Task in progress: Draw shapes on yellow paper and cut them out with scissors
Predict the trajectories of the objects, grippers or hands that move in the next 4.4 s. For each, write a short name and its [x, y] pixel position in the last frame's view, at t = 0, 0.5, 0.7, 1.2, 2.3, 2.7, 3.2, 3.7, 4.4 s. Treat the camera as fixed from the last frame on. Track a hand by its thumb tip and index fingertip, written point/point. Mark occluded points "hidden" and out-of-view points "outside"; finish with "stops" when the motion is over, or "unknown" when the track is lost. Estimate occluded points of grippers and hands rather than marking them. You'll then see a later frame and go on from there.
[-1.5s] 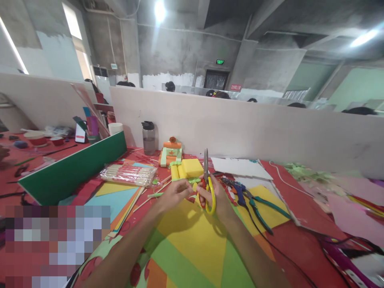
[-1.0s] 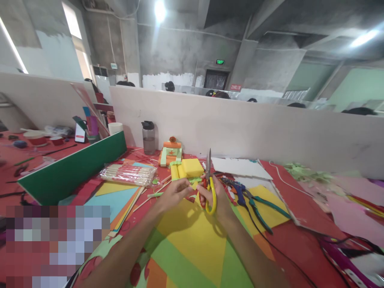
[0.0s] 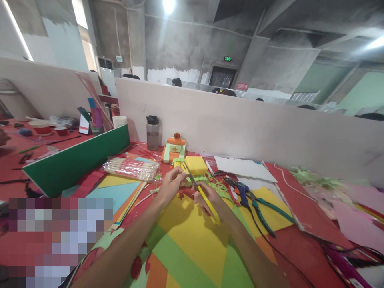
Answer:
yellow and red handled scissors: [200, 192] [199, 191] [199, 190] [199, 190] [198, 191] [199, 191] [199, 191] [199, 191] [209, 184]
small yellow paper cutout: [186, 172] [186, 171] [186, 171] [186, 172] [184, 172] [184, 171] [184, 171] [184, 172] [194, 183]
left hand: [187, 172]/[185, 178] [187, 172]/[185, 177] [187, 172]/[185, 177] [187, 172]/[185, 178] [185, 170]/[183, 176] [187, 173]/[183, 178] [188, 173]/[184, 178] [188, 174]/[184, 179] [198, 186]/[193, 189]
right hand: [191, 192]/[192, 191] [191, 191]/[193, 191] [192, 191]/[192, 191] [192, 190]/[193, 191] [191, 193]/[191, 192] [195, 189]/[192, 193] [195, 188]/[191, 192] [192, 190]/[191, 191] [197, 185]/[202, 180]

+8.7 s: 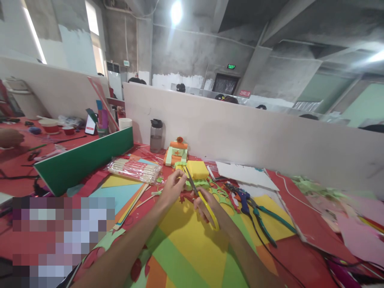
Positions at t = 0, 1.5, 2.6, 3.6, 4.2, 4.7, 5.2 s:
yellow and red handled scissors: hidden [199, 196] [199, 195] [200, 195] [205, 196] [210, 199] [210, 200]
small yellow paper cutout: [185, 174] [186, 176] [187, 175] [188, 176] [189, 180] [191, 186] [192, 187]
left hand: [188, 174]/[186, 180] [187, 175]/[186, 181] [188, 175]/[186, 182] [189, 178]/[187, 184] [191, 181]/[189, 187] [189, 191]/[190, 194] [190, 191]/[190, 195]

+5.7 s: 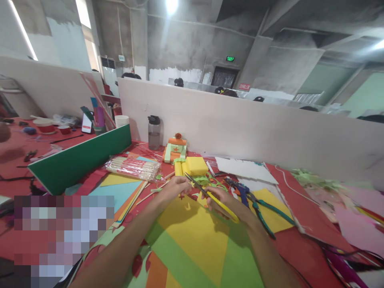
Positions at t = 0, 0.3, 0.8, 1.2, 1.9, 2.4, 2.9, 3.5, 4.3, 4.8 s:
yellow and red handled scissors: [209, 194] [209, 194] [223, 199] [234, 209] [232, 211] [229, 208] [233, 211] stops
small yellow paper cutout: [191, 182] [191, 183] [186, 181] [183, 186] [174, 197] [171, 199] [169, 201] hidden hidden hidden
light green pen: [155, 190] [155, 190] [155, 190] [155, 190] [155, 190] [155, 190] [155, 190] [173, 190] [195, 185] [205, 184]
left hand: [189, 187]/[189, 191] [189, 187]/[189, 191] [189, 178]/[187, 183] [185, 188]/[181, 191] [171, 200]/[172, 201] [181, 196]/[181, 199] [165, 201]/[168, 201] [166, 191]/[164, 190] [191, 186]/[187, 190] [202, 190]/[201, 191]
right hand: [201, 200]/[202, 199] [202, 198]/[202, 197] [217, 202]/[215, 193] [228, 207]/[222, 203] [229, 212]/[224, 207] [216, 198]/[214, 196] [224, 184]/[223, 187] [215, 186]/[215, 189] [190, 196]/[191, 193] [204, 181]/[200, 181]

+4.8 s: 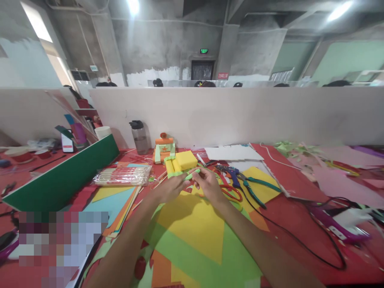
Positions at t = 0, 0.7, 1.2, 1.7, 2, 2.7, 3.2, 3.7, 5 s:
light green pen: [193, 174] [206, 166] [212, 167] [209, 181] [202, 183] [193, 186] stops
yellow paper sheet: [194, 223] [194, 223] [194, 222] [208, 212] [201, 211] [196, 212] stops
left hand: [191, 181]/[193, 183] [184, 196]/[185, 186] [185, 199]/[187, 193] [185, 194]/[181, 196] [176, 201]/[179, 194] [170, 202]/[176, 195] stops
right hand: [192, 172]/[189, 173] [208, 161]/[206, 166] [204, 164]/[206, 169] [205, 189]/[207, 187] [196, 184]/[195, 184] [184, 189]/[187, 193] [184, 191]/[187, 194] [185, 194]/[186, 197] [182, 192]/[184, 196]

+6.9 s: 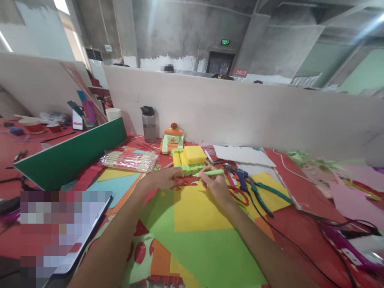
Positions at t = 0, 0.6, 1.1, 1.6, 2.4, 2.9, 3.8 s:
light green pen: [211, 173] [208, 173] [201, 178] [195, 171] [192, 175] hidden hidden
yellow paper sheet: [201, 209] [201, 209] [201, 209] [201, 209] [201, 209] [201, 209] [200, 176]
left hand: [177, 184]/[182, 179] [189, 182]/[191, 174] [189, 186]/[193, 183] [198, 174]/[195, 177] [193, 174]/[188, 178] [166, 181]/[167, 181] [186, 165]/[181, 166]
right hand: [199, 173]/[201, 176] [200, 172]/[200, 174] [195, 179]/[194, 179] [203, 168]/[204, 171] [198, 174]/[195, 171] [195, 200]/[196, 187] [232, 158]/[230, 157]

